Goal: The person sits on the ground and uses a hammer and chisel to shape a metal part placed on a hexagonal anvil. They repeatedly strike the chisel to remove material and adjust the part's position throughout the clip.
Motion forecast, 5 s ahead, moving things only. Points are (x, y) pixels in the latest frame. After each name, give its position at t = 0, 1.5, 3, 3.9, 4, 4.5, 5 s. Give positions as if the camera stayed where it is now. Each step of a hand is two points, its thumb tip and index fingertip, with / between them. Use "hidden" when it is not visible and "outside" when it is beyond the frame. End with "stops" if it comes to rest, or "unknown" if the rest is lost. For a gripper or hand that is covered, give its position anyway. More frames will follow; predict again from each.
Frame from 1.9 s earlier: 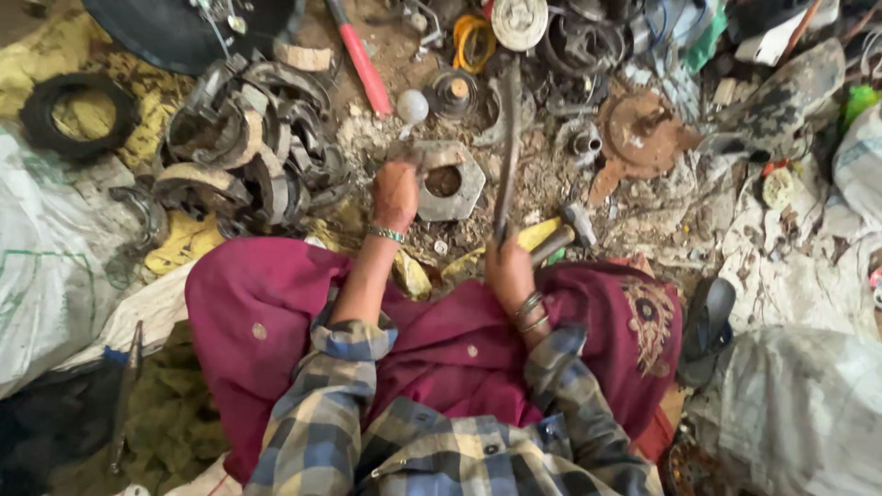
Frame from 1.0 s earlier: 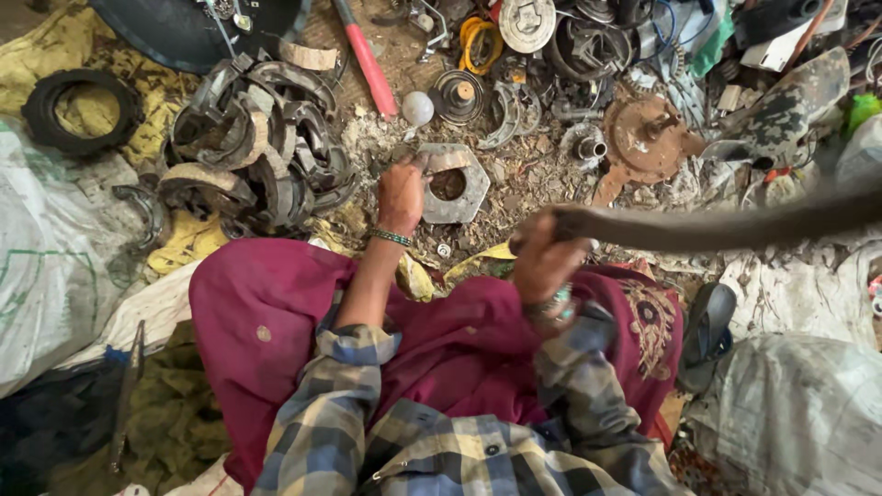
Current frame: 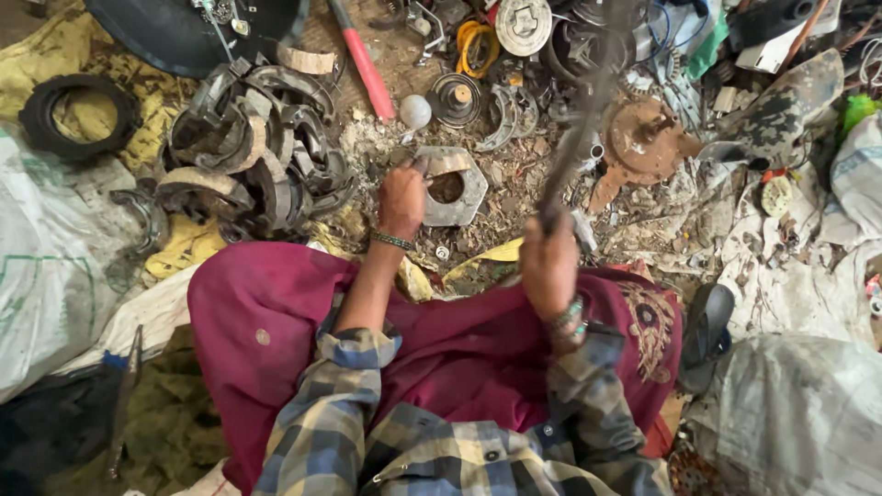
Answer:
long curved steel chopping blade: (582, 127) (709, 226) (671, 250) (569, 151) (732, 199) (552, 151) (525, 167)
curved brake shoe with tan lining: (438, 164) (441, 171) (461, 193) stops
left hand: (422, 166)/(423, 167) (426, 178)/(422, 175) (440, 202)/(445, 188) (446, 207)/(446, 203) (441, 211)/(438, 213) (437, 207)/(437, 201) (435, 207)/(432, 211)
right hand: (534, 228)/(545, 217) (560, 222)/(567, 215) (547, 243)/(555, 237) (532, 244)/(545, 235) (572, 250)/(580, 238) (528, 253)/(538, 244) (507, 248)/(517, 246)

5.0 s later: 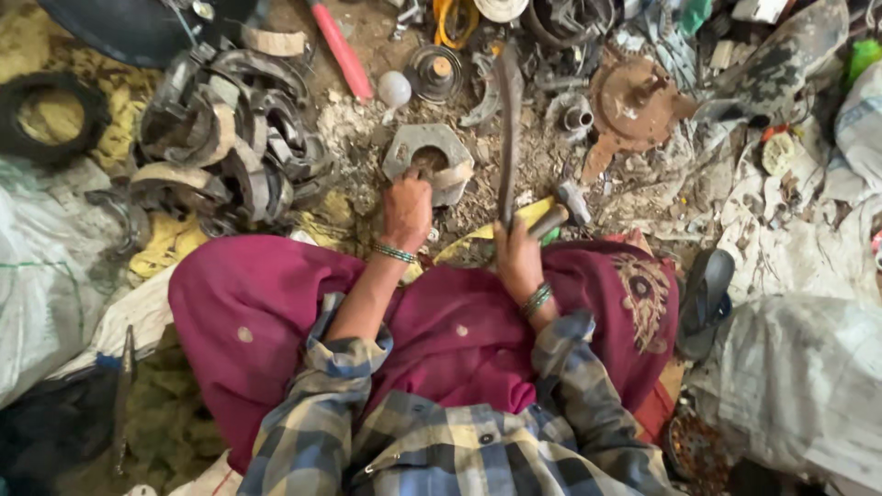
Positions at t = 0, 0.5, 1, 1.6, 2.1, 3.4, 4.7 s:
long curved steel chopping blade: (510, 145) (487, 152) (478, 180) (485, 180) (487, 204) (490, 148) (590, 136)
curved brake shoe with tan lining: (441, 176) (447, 181) (438, 184) (441, 181) (446, 179) (445, 174) (450, 193)
left hand: (421, 193)/(419, 197) (427, 187)/(421, 188) (419, 190)/(415, 189) (425, 188)/(424, 187) (427, 193)/(424, 196) (424, 189)/(424, 187) (438, 196)/(437, 190)
right hand: (498, 229)/(508, 227) (486, 231)/(500, 222) (487, 234)/(497, 228) (486, 243)/(498, 239) (488, 245)/(501, 238) (490, 238)/(503, 233) (528, 231)/(539, 221)

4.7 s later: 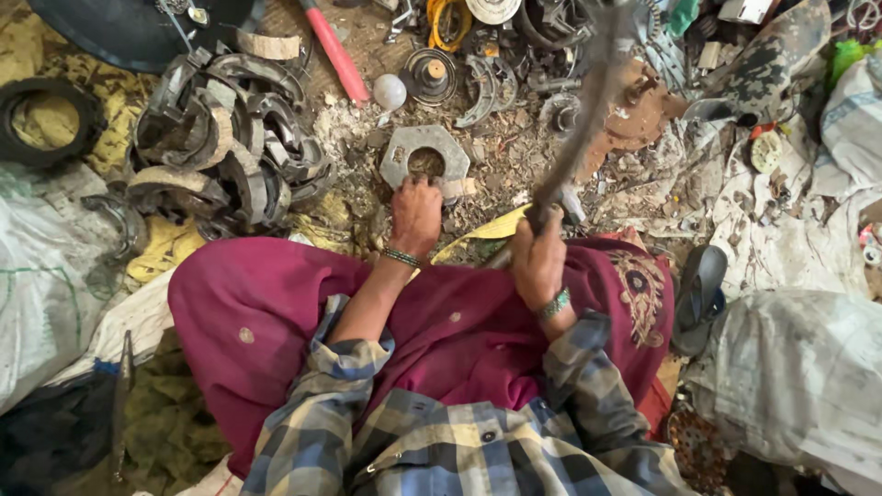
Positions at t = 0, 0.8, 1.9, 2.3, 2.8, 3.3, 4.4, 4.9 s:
long curved steel chopping blade: (586, 131) (648, 217) (573, 165) (532, 144) (496, 153) (525, 145) (600, 142) (647, 142)
left hand: (434, 192)/(433, 186) (430, 198)/(426, 199) (425, 190)/(418, 195) (418, 194)/(415, 195) (415, 190)/(415, 194) (413, 193)/(414, 196) stops
right hand: (525, 226)/(536, 216) (522, 243)/(525, 238) (507, 238)/(518, 229) (507, 232)/(514, 229) (493, 238)/(502, 234) (503, 236)/(511, 228) (516, 224)/(521, 216) (525, 217)/(533, 209)

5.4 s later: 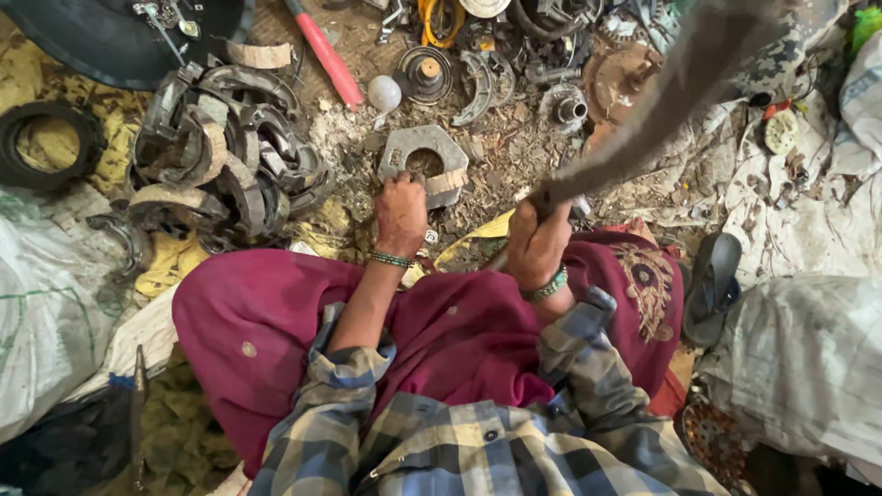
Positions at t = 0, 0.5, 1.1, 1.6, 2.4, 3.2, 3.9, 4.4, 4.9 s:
long curved steel chopping blade: (655, 121) (664, 123) (506, 139) (494, 131) (589, 110) (473, 144) (591, 113) (598, 114) (496, 134)
left hand: (415, 193)/(414, 195) (417, 193)/(417, 194) (416, 193)/(416, 193) (416, 190)/(416, 195) (418, 197)/(418, 194) (415, 188)/(414, 190) (411, 193)/(413, 189) (411, 195)/(414, 191) (409, 187)/(410, 171)
right hand: (525, 208)/(532, 200) (529, 205)/(535, 199) (487, 210)/(500, 208) (485, 208)/(494, 206) (524, 200)/(534, 195) (472, 210)/(488, 205) (516, 204)/(526, 201) (518, 205)/(530, 200) (486, 218)/(498, 219)

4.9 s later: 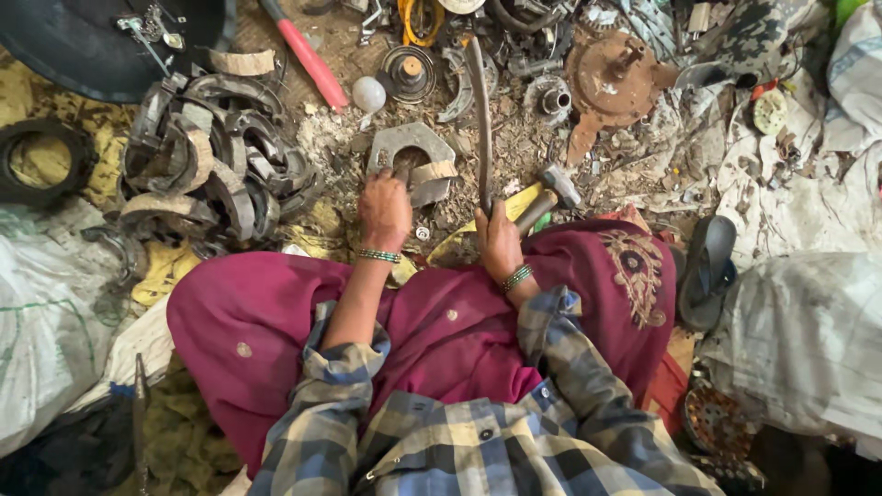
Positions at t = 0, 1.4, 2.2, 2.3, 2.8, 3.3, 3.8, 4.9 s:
long curved steel chopping blade: (485, 131) (434, 155) (434, 149) (457, 136) (464, 139) (472, 138) (518, 144) (449, 173)
curved brake shoe with tan lining: (425, 174) (416, 175) (413, 172) (412, 169) (409, 143) (404, 151) (397, 149) (394, 147)
left hand: (401, 188)/(401, 172) (383, 187)/(394, 157) (382, 168)/(389, 151) (382, 169)/(386, 147) (382, 168)/(378, 136) (384, 168)/(381, 145) (369, 168)/(368, 150) (374, 162)/(372, 150)
right hand: (480, 215)/(492, 215) (458, 226)/(473, 223) (461, 217)/(474, 214) (464, 213)/(477, 213) (464, 219)/(475, 216) (466, 221)/(478, 206) (476, 224)/(489, 213) (459, 230)/(470, 221)

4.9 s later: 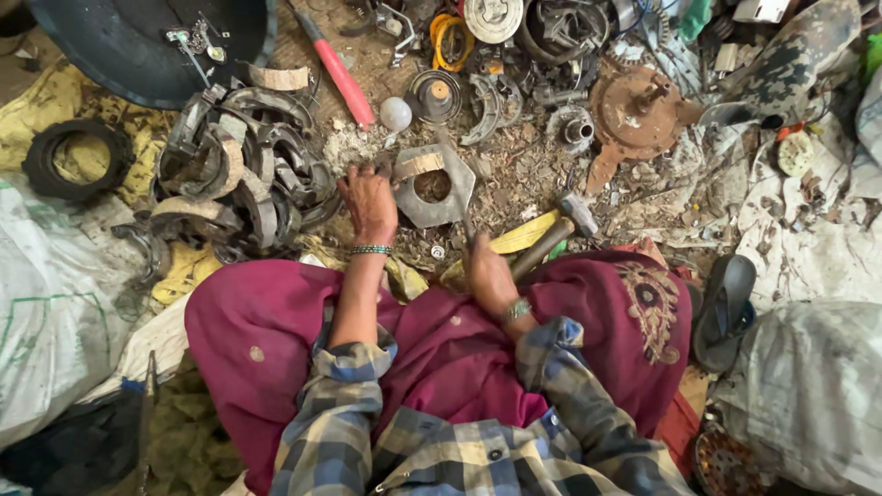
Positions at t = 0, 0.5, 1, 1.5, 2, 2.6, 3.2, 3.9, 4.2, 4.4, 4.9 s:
long curved steel chopping blade: (463, 193) (464, 193) (466, 178) (493, 154) (477, 177) (577, 165) (519, 160) (476, 191) (508, 156) (478, 205) (474, 199)
curved brake shoe with tan lining: (411, 165) (408, 167) (412, 164) (446, 190) (444, 195) (446, 193) (438, 189) stops
left hand: (390, 179)/(389, 167) (390, 179)/(390, 165) (395, 177)/(392, 159) (427, 201)/(424, 200) (416, 204)/(419, 194) (421, 207)/(421, 200) (418, 204)/(415, 193) stops
right hand: (469, 250)/(480, 241) (465, 248)/(478, 236) (470, 247)/(484, 243) (483, 242)/(495, 226) (482, 251)/(494, 242) (509, 244)/(519, 238) (493, 245)/(506, 237) (485, 257)/(499, 248) (505, 253)/(519, 237) (496, 257)/(506, 251) (496, 257)/(509, 244)

